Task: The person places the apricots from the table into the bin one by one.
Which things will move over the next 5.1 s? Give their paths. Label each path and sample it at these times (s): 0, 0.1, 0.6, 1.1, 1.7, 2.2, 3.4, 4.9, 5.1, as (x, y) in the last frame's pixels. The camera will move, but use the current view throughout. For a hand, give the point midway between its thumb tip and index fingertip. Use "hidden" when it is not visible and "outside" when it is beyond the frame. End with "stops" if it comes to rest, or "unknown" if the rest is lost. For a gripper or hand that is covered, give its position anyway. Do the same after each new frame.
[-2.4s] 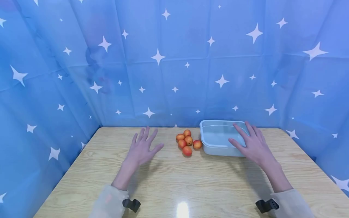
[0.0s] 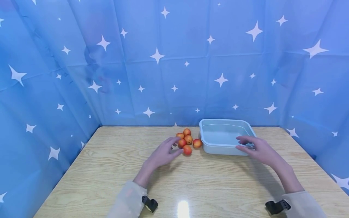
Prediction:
red-orange apricot: (187, 151) (187, 151) (187, 151) (187, 151) (186, 153) (187, 151) (192, 139) (207, 137) (207, 137)
left hand: (187, 145) (188, 145) (191, 148) (193, 151) (193, 153) (194, 151) (198, 139) (213, 136) (213, 137)

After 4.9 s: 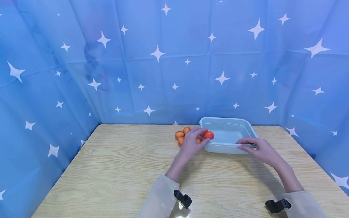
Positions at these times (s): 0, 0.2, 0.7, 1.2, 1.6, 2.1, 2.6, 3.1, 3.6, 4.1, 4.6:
left hand: (213, 135) (213, 135) (209, 134) (205, 135) (202, 136) (196, 139) (191, 141) (189, 142) (187, 142) (187, 141) (190, 136)

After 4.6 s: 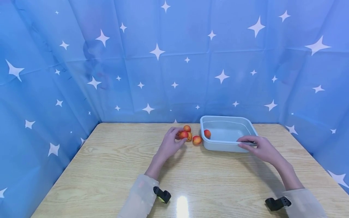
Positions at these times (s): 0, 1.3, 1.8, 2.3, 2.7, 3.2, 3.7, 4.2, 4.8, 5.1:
red-orange apricot: (184, 135) (199, 131) (204, 132) (208, 134) (212, 138) hidden hidden hidden hidden hidden
left hand: (190, 135) (206, 132) (210, 133) (214, 134) (216, 136) (215, 135) (211, 133) (205, 129) (202, 132) (202, 134)

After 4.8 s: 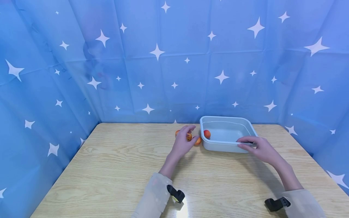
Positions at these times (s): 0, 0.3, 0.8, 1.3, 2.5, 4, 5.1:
red-orange apricot: (197, 141) (197, 141) (196, 140) (199, 142) (198, 144) (198, 133) (209, 135)
left hand: (201, 132) (201, 134) (202, 138) (204, 141) (205, 144) (205, 133) (215, 136)

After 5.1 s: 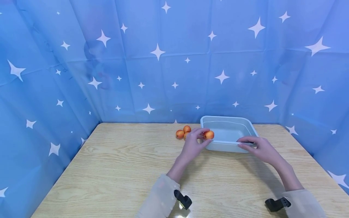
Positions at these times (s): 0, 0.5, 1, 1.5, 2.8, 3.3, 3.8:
red-orange apricot: (209, 135) (238, 136) stops
left hand: (215, 136) (215, 134) (211, 132) (206, 130) (195, 131) (195, 135) (195, 137)

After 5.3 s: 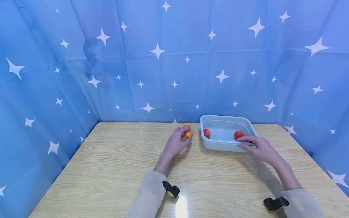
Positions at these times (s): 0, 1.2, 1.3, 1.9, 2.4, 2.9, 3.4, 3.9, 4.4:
yellow-orange apricot: (188, 135) (198, 130) (199, 130) (205, 132) (229, 133) stops
left hand: (195, 135) (205, 130) (206, 130) (211, 133) (212, 134) (209, 132) (204, 129) (198, 127) (192, 126)

